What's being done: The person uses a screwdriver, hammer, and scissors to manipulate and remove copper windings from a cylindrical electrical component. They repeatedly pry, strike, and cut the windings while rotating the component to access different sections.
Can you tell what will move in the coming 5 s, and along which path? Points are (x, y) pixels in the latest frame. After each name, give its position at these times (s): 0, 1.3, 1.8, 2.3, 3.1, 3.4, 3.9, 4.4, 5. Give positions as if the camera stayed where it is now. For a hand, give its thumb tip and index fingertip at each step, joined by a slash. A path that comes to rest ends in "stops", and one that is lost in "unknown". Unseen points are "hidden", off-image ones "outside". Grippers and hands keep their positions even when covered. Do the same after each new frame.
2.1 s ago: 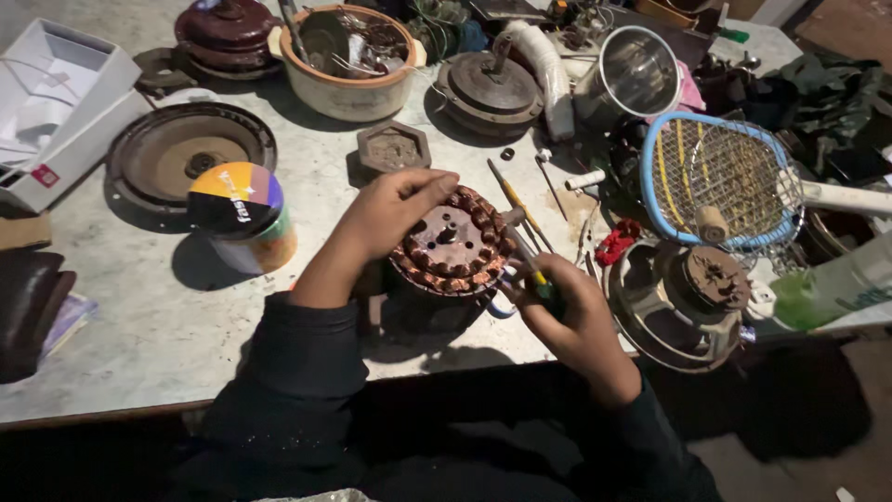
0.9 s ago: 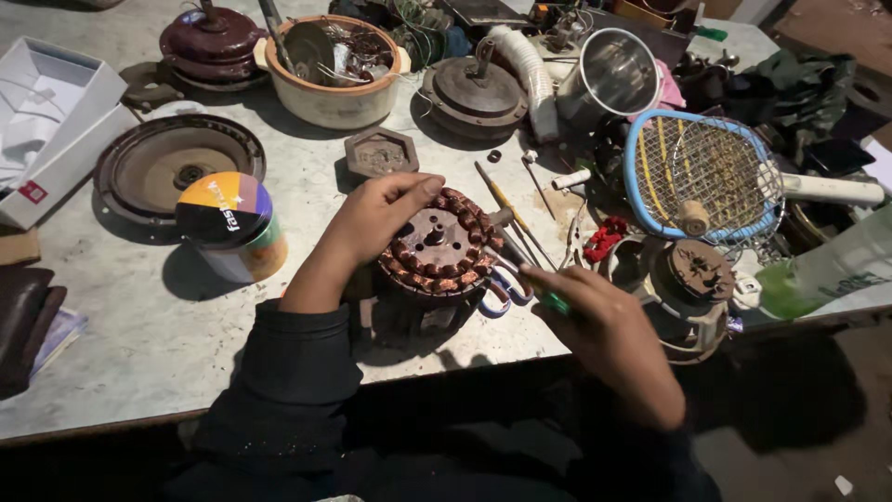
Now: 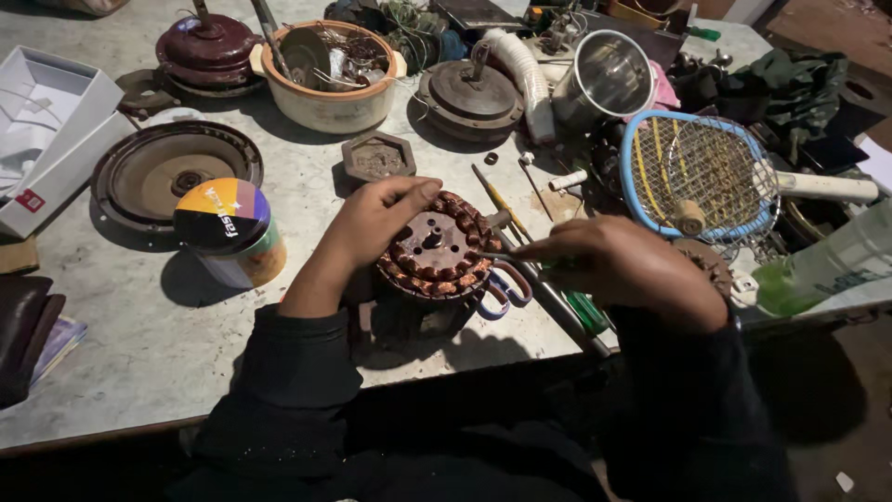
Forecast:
short green-handled screwdriver with yellow collar: (537, 259) (516, 266) (519, 292) (553, 286) (611, 245) (570, 242) (547, 255) (513, 207) (532, 202)
left hand: (432, 190)/(436, 190) (435, 192)/(438, 190) (434, 191)/(438, 190) (428, 194)/(434, 191) (430, 192)/(435, 188) (432, 189)/(436, 188) (394, 167)/(428, 167) (418, 177)/(437, 188) (419, 178)/(438, 191)
right hand: (541, 279)/(513, 255) (563, 283)/(570, 284) (529, 327)/(516, 284) (530, 294)/(532, 280) (591, 227)/(599, 216) (564, 261)/(556, 224) (524, 265)/(536, 229) (498, 226)/(499, 213) (517, 221)/(520, 204)

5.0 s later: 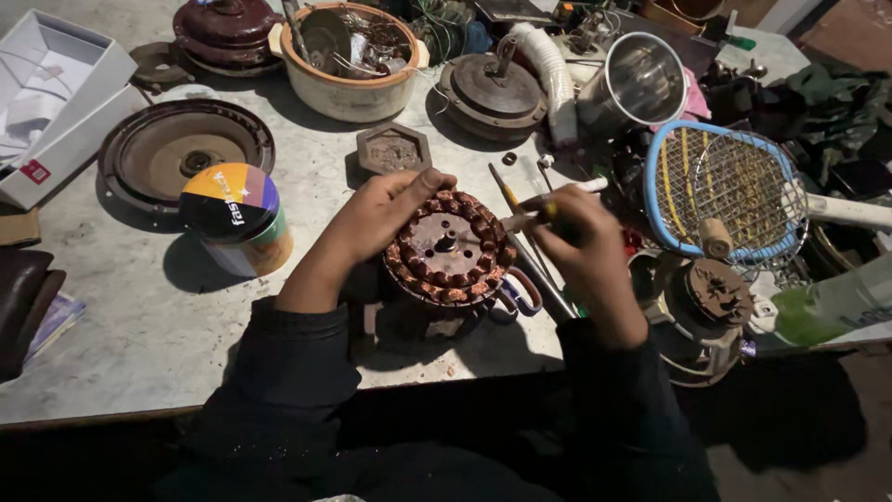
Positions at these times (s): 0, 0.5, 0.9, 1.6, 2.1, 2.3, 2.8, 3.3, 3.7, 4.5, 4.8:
round motor stator with copper windings: (446, 248) (447, 251) (449, 248) (460, 224) (450, 226) (443, 235) (436, 250) (439, 244) (446, 246) (455, 252) (453, 252)
short green-handled screwdriver with yellow collar: (549, 209) (495, 193) (517, 183) (373, 220) (393, 261) (396, 291) (544, 252) (517, 268) (530, 262) (490, 328) (483, 317)
left hand: (432, 178)/(451, 190) (428, 178)/(453, 192) (419, 172)/(445, 181) (379, 135)/(412, 152) (425, 180)/(445, 182) (420, 172)/(447, 191) (411, 185)/(427, 170) (387, 290)/(443, 185) (401, 304)/(441, 168) (424, 318)/(440, 182) (418, 315)/(447, 189)
right hand: (532, 228)/(536, 210) (495, 221)/(497, 197) (503, 205)/(511, 184) (395, 247)/(407, 225) (391, 277)/(388, 243) (403, 286)/(394, 257) (513, 243)/(517, 223) (471, 294)/(504, 227) (492, 293)/(522, 221) (532, 390)/(491, 321) (525, 383)/(486, 313)

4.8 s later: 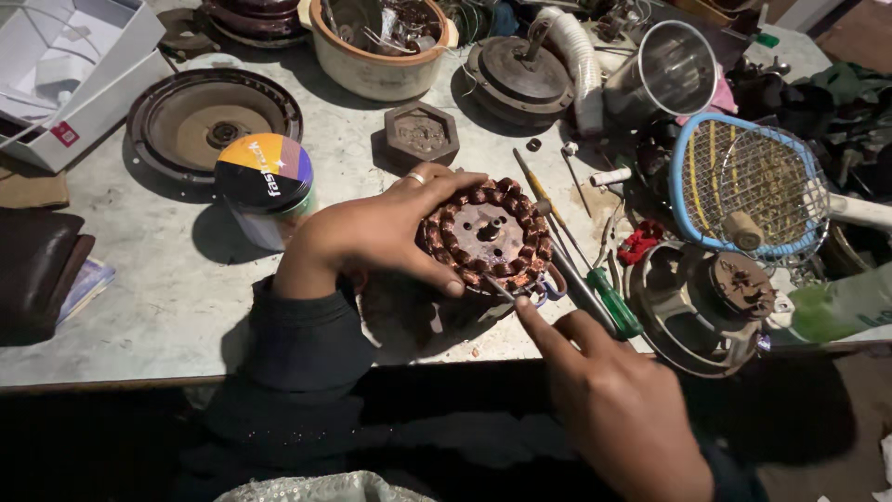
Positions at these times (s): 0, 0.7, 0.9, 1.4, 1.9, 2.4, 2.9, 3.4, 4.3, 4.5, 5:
short green-handled screwdriver with yellow collar: (519, 301) (579, 305) (575, 282) (572, 274) (574, 279) (560, 281) stops
left hand: (452, 296)/(484, 173) (457, 279)/(460, 255) (457, 281)/(464, 256) (480, 288)/(483, 267) (494, 289)/(481, 271) (511, 265)/(489, 244) (493, 275)/(483, 265) (495, 330)/(466, 322) (372, 259)/(380, 261) (373, 260)/(358, 244) (439, 207)/(422, 195)
right hand: (557, 367)/(523, 297) (558, 323)/(576, 282) (560, 286)/(580, 257) (551, 288)/(569, 254) (555, 290)/(568, 254) (543, 290)/(555, 261) stops

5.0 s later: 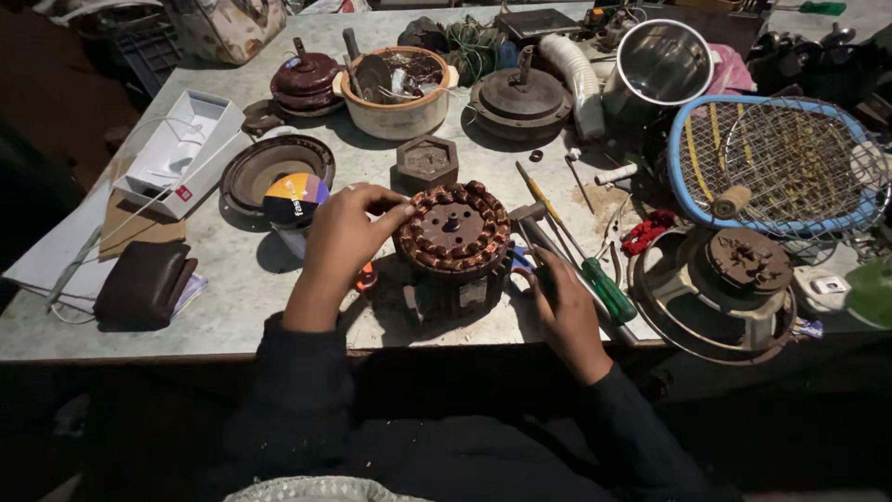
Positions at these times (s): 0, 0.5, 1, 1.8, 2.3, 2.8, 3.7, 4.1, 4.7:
short green-handled screwdriver with yellow collar: (539, 268) (538, 269) (535, 271) (525, 281) stops
long screwdriver with yellow-sleeved shaft: (552, 213) (552, 213) (552, 213) (571, 214) (658, 357) (645, 339) (578, 361) (578, 348) (622, 323)
left hand: (408, 207)/(398, 201) (410, 209)/(399, 201) (461, 187)/(472, 180) (433, 168)/(463, 169) (446, 179)/(472, 174) (445, 180)/(466, 172) (445, 168)/(476, 181) (443, 163)/(475, 178) (464, 173)/(481, 182)
right hand: (530, 279)/(538, 249) (529, 279)/(538, 250) (532, 294)/(538, 244) (599, 277)/(594, 231) outside/(725, 411) (786, 478)/(747, 403) (588, 428)/(596, 387) (605, 423)/(602, 373) (746, 443)/(687, 352)

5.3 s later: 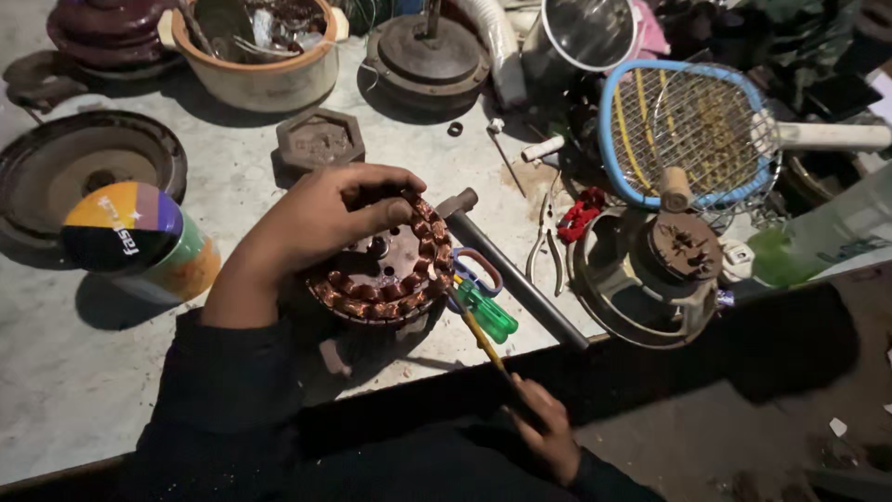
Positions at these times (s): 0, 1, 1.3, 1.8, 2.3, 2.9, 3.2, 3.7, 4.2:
round motor stator with copper windings: (379, 258) (357, 244) (355, 245) (348, 241) (362, 263) (364, 270) (368, 263) (357, 254) (353, 244)
long screwdriver with yellow-sleeved shaft: (492, 356) (491, 353) (484, 349) (515, 365) (470, 378) (465, 375) (506, 372) (564, 332) (528, 220)
left hand: (413, 214)/(418, 190) (298, 160)/(368, 159) (310, 153)/(364, 161) (376, 182)/(372, 185) (378, 200)/(384, 196) (393, 207)/(400, 199) (343, 180)/(383, 168) (332, 177)/(374, 177) (349, 178)/(370, 178)
right hand: (511, 414)/(513, 379) (516, 426)/(519, 387) (526, 429)/(516, 379) (603, 467)/(578, 387) (488, 429)/(495, 420) (466, 414)/(479, 403) (555, 456)/(561, 404) (747, 467)/(679, 384) (711, 445)/(666, 379)

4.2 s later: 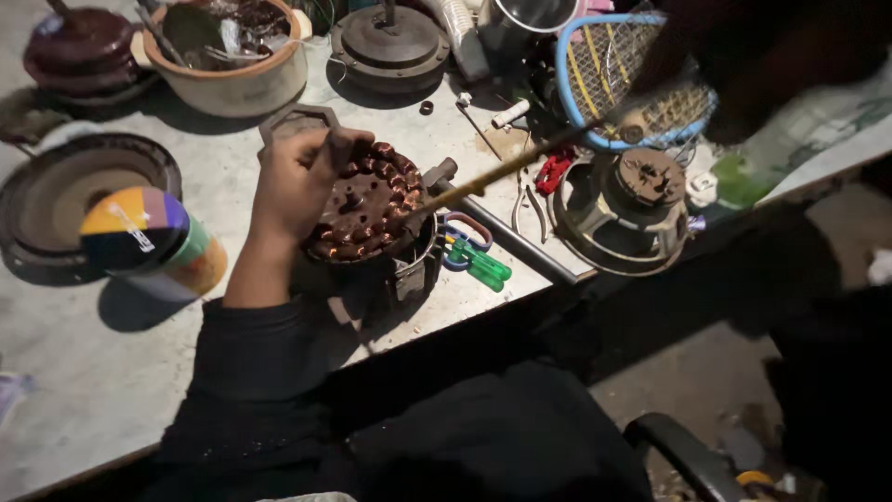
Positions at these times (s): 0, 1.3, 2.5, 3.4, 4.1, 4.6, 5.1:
round motor stator with copper windings: (357, 204) (398, 215) (321, 148) (285, 155) (303, 162) (301, 170) (328, 173)
long screwdriver with yellow-sleeved shaft: (519, 165) (485, 325) (479, 313) (410, 271) (404, 264) (410, 251) (347, 330)
left hand: (344, 136)/(364, 143) (424, 276)/(420, 154) (266, 172)/(290, 76) (212, 168)/(256, 123) (212, 163)/(280, 106) (202, 165)/(262, 120) (255, 183)/(310, 94)
right hand: (712, 344)/(664, 292) (508, 367)/(518, 357) (543, 382)/(534, 330) (492, 350)/(468, 298) (486, 341)/(465, 292) (488, 303)/(468, 277) (459, 372)/(425, 334)

